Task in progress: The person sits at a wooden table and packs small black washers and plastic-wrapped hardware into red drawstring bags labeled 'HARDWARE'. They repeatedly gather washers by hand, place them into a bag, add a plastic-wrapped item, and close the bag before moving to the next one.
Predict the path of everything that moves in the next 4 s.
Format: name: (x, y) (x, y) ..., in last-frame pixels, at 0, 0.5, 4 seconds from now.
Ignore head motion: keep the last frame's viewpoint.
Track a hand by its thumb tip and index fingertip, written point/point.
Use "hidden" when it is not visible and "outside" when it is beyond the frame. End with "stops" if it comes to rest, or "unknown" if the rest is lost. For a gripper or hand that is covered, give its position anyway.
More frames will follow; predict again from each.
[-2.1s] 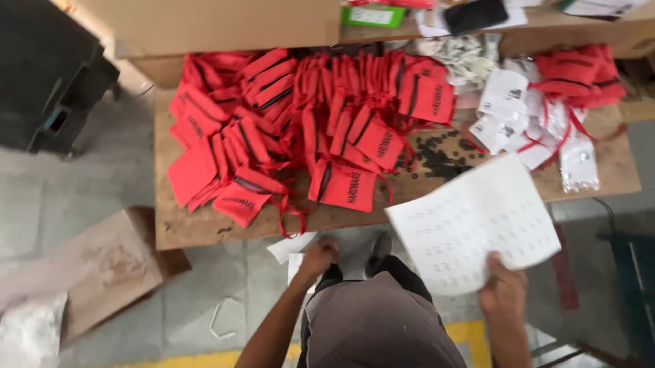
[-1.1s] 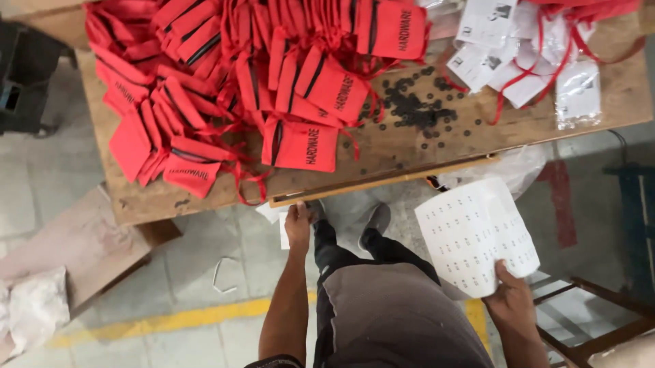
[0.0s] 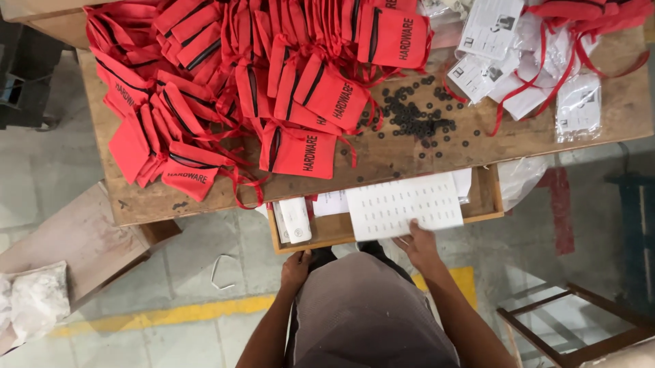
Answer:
white printed label sheet: (404, 206) (390, 195) hidden
wooden chair with pale seat: (583, 332) (583, 332) outside
left hand: (309, 249)/(306, 253) (309, 258)/(311, 262) (297, 308)/(300, 304)
right hand: (413, 220)/(406, 218) (406, 240)/(407, 240) outside

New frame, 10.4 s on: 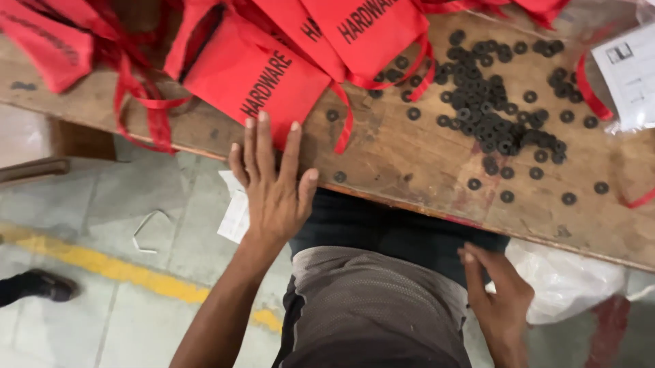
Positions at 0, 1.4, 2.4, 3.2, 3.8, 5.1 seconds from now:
pile of black washers: (491, 112) (507, 114) (502, 104) (502, 104) (487, 102) (483, 115)
plastic-wrapped hardware packet with instructions: (629, 77) (629, 77) (629, 77) outside hidden hidden
left hand: (313, 171)/(294, 130) (485, 160)/(486, 98) (442, 160)/(406, 102) (443, 155)/(402, 99) (391, 93)/(391, 56) (380, 84)/(377, 39)
right hand: (468, 258)/(471, 246) (453, 275)/(457, 256) (508, 164)/(584, 130) (610, 104)/outside (515, 114)/(556, 44) (443, 92)/(444, 29)

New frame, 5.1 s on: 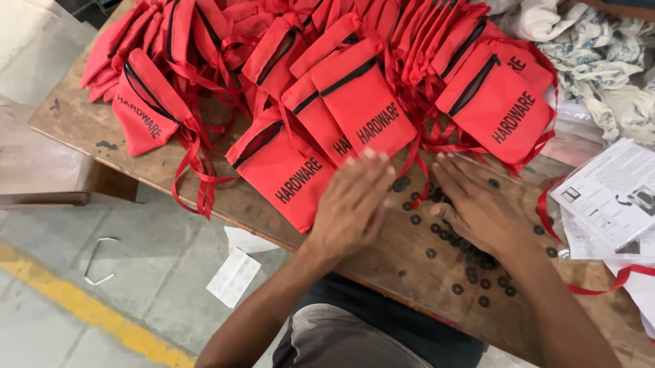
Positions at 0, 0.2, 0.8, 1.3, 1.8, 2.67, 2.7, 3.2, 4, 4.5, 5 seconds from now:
pile of black washers: (463, 235) (449, 219) (452, 228) (459, 241) (455, 237) (502, 242) (504, 241) (492, 236) (486, 238) (486, 236) (492, 238)
plastic-wrapped hardware packet with instructions: (612, 192) (612, 192) (612, 192) (612, 192) (612, 192) (612, 192) (612, 192) (612, 192) (612, 192) (622, 205) (614, 210)
left hand: (383, 194)/(386, 163) (406, 230)/(405, 195) (427, 270)/(413, 203) (465, 279)/(451, 208) (389, 224)/(387, 185) (379, 222)/(383, 184) (379, 222)/(382, 184) (427, 285)/(413, 230) (452, 281)/(444, 228) stops
right hand: (433, 209)/(440, 163) (436, 232)/(444, 185) (440, 248)/(449, 200) (458, 228)/(463, 193) (441, 204)/(432, 173) (393, 242)/(430, 190) (396, 243)/(435, 192) (491, 305)/(547, 271) (487, 278)/(555, 236) (503, 257)/(569, 218) (523, 255)/(585, 219)

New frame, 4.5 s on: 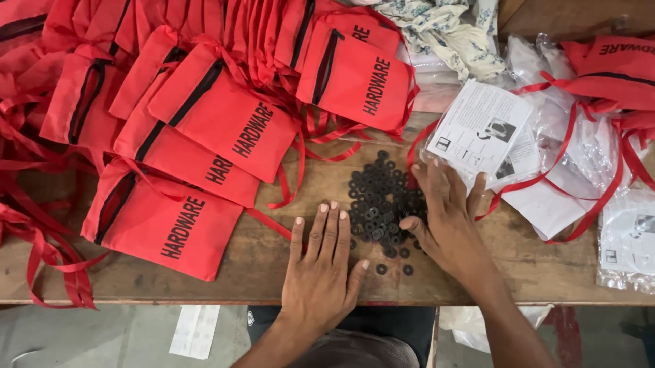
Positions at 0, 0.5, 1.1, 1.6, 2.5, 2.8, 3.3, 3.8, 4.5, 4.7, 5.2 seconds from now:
small handful of black washers: hidden hidden hidden hidden hidden (383, 264) (361, 323) (362, 317) (359, 325) stops
plastic-wrapped hardware packet with instructions: (479, 130) (476, 135) (483, 146) stops
left hand: (364, 261)/(341, 212) (365, 262)/(341, 213) (367, 259)/(343, 212) (382, 257)/(363, 201) (334, 329)/(354, 323) (348, 290)/(384, 303) (355, 284)/(395, 300) (354, 282)/(395, 298) (354, 280)/(393, 296) stops
right hand: (400, 218)/(441, 159) (417, 208)/(455, 154) (402, 252)/(449, 196) (384, 256)/(433, 203) (431, 264)/(435, 240) (381, 294)/(380, 263) (393, 282)/(394, 252) (395, 290)/(399, 256) (395, 303)/(403, 263) (391, 309)/(385, 276) (393, 299)/(390, 266)

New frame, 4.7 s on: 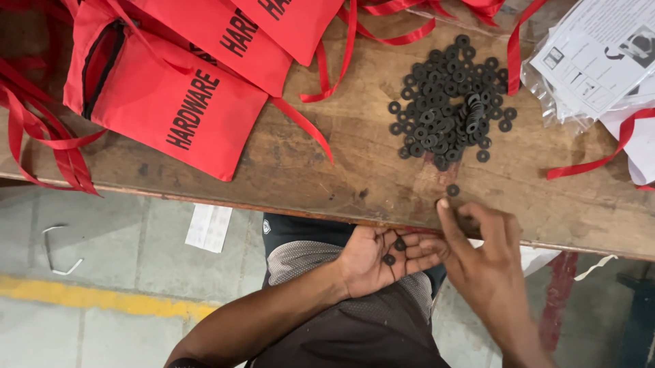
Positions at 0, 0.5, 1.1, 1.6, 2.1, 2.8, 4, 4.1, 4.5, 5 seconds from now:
small handful of black washers: (394, 251) (392, 253) (390, 252) (392, 250) (385, 257) hidden (453, 194) (453, 196) (454, 199) (442, 202)
left hand: (392, 206)/(433, 222) (393, 209)/(435, 223) (394, 215)/(433, 230) (390, 211)/(428, 227) (386, 227)/(420, 234) (419, 180)/(440, 197) (357, 197)/(379, 140) (361, 202)/(381, 143) (370, 195)/(381, 147) (304, 164)/(382, 151)
right hand: (438, 241)/(441, 206) (441, 231)/(448, 195) (410, 212)/(426, 167) (423, 253)/(425, 216) (410, 277)/(408, 245) (459, 181)/(431, 182) (553, 189)/(447, 149) (554, 190)/(447, 150) (553, 193)/(448, 156) (524, 202)/(438, 161)

